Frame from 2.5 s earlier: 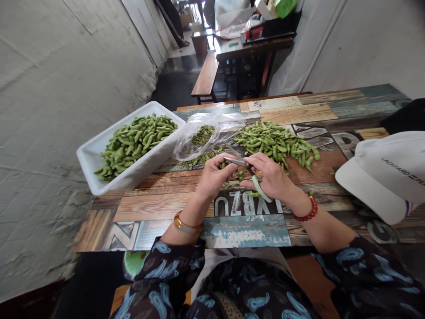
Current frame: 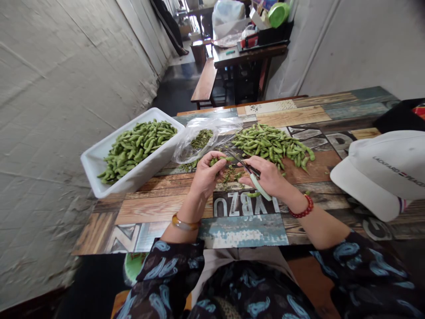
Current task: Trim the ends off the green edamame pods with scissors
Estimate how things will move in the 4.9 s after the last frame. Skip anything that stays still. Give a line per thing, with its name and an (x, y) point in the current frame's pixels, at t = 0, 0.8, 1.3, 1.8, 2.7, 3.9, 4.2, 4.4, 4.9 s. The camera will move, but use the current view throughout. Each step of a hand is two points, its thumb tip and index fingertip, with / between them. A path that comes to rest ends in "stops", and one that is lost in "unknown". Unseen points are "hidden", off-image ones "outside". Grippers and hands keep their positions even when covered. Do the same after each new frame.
scissors with pale green handles: (249, 170) (265, 152) (262, 158) (259, 160) (249, 170) (250, 167) (248, 168) stops
handful of green edamame pods: (218, 161) (238, 176) (231, 172) (224, 168) (221, 166) (221, 164) (224, 166) (221, 168) (223, 170)
left hand: (228, 161)/(224, 159) (251, 180)/(252, 177) (253, 195)/(253, 196) (235, 164)/(236, 162) (236, 164)/(232, 166) (229, 164)/(222, 161) (233, 165)/(227, 163) stops
right hand: (238, 180)/(238, 167) (252, 160)/(254, 149) (249, 160)/(251, 152) (248, 167)/(248, 154) (239, 185)/(239, 166) (240, 181)/(241, 162) (240, 181)/(240, 164) stops

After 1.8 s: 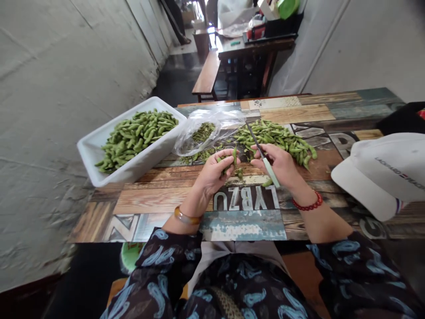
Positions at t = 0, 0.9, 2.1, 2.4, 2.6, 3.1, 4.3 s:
scissors with pale green handles: (262, 155) (251, 165) (252, 162) (250, 163) (249, 163) (248, 163) (265, 153)
left hand: (238, 158)/(238, 156) (239, 158)/(234, 160) (232, 158)/(225, 154) (236, 158)/(230, 157) (236, 157)/(231, 157) (237, 158)/(231, 157) (229, 157)/(226, 156)
right hand: (251, 161)/(251, 149) (240, 180)/(241, 160) (242, 176)/(243, 156) (242, 176)/(242, 158) (241, 177)/(241, 158) (241, 177)/(240, 158) (253, 160)/(253, 147)

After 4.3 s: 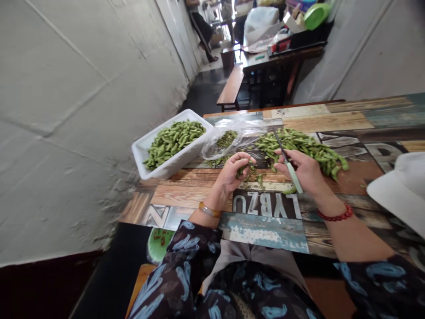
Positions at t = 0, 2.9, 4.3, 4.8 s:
scissors with pale green handles: (285, 159) (318, 142) (309, 147) (287, 157)
handful of green edamame pods: hidden hidden (261, 166) (250, 170)
left hand: (250, 160)/(247, 159) (272, 272)/(282, 229) (265, 161)/(262, 163) (254, 165)/(257, 164)
right hand: (272, 164)/(273, 152) (302, 146)/(303, 136) (294, 149)/(295, 138) (275, 165)/(275, 153)

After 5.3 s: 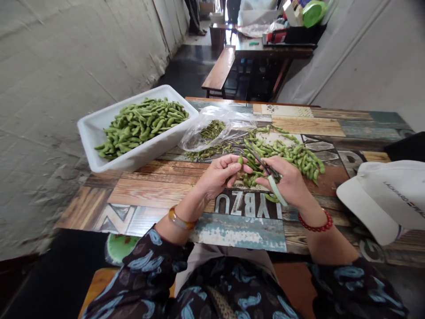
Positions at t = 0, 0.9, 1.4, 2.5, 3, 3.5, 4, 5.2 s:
handful of green edamame pods: (240, 164) (237, 170) (236, 169) (235, 171) (235, 171) (235, 171) (232, 161) (226, 162)
left hand: (244, 165)/(246, 163) (250, 171)/(248, 176) (247, 169)/(242, 176) (245, 166)/(246, 164) (246, 168)/(243, 167) (245, 165)/(242, 166) (230, 171)/(237, 151) (232, 158)/(229, 156)
right hand: (255, 180)/(257, 163) (251, 189)/(250, 172) (254, 186)/(252, 172) (250, 185)/(250, 163) (250, 187)/(249, 168) (253, 181)/(253, 165) (256, 176)/(258, 160) (256, 176)/(259, 161)

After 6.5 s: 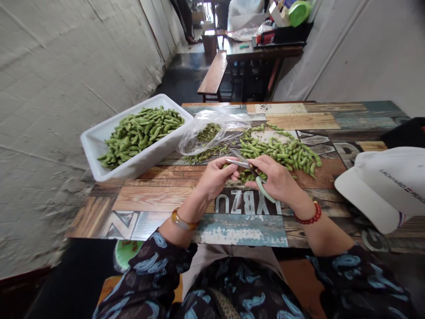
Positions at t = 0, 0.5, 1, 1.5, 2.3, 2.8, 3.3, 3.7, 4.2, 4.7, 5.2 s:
scissors with pale green handles: (252, 167) (251, 169) (251, 171) (254, 174) (261, 165) (256, 166) (254, 167) (252, 168) (253, 170) (262, 166) (269, 159)
left hand: (240, 166)/(238, 162) (241, 167)/(239, 165) (239, 167)/(239, 169) (240, 167)/(238, 169) (236, 163)/(232, 163) (232, 161)/(226, 158) (237, 163)/(235, 158) (239, 166)/(238, 163) (241, 168)/(238, 166) (238, 164)/(237, 163) (246, 168)/(251, 168)
right hand: (246, 183)/(244, 163) (246, 185)/(244, 164) (247, 182)/(244, 167) (249, 183)/(246, 171) (253, 173)/(254, 159) (251, 177)/(250, 160) (250, 178)/(248, 161) (249, 181)/(245, 162) (248, 182)/(244, 165) (253, 175)/(253, 160) (259, 165)/(261, 152)

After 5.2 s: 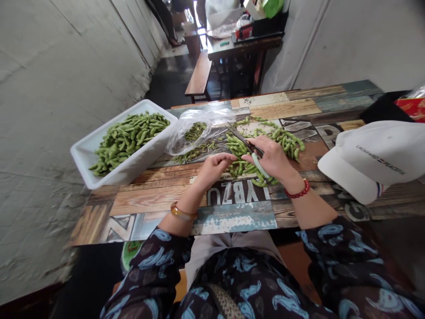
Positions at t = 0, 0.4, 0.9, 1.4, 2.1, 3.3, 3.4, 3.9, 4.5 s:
scissors with pale green handles: (251, 150) (252, 150) (247, 156) (239, 158) stops
left hand: (232, 161)/(236, 160) (238, 165)/(238, 166) (227, 156)/(229, 154) (226, 156)/(225, 155) (230, 158)/(228, 159) (218, 151)/(214, 152) stops
right hand: (242, 157)/(244, 144) (242, 157)/(243, 144) (240, 163)/(239, 151) (236, 173)/(231, 154) (234, 172)/(230, 157) (234, 172)/(230, 154) (234, 173)/(230, 154) (233, 173)/(230, 157) (235, 169)/(233, 157)

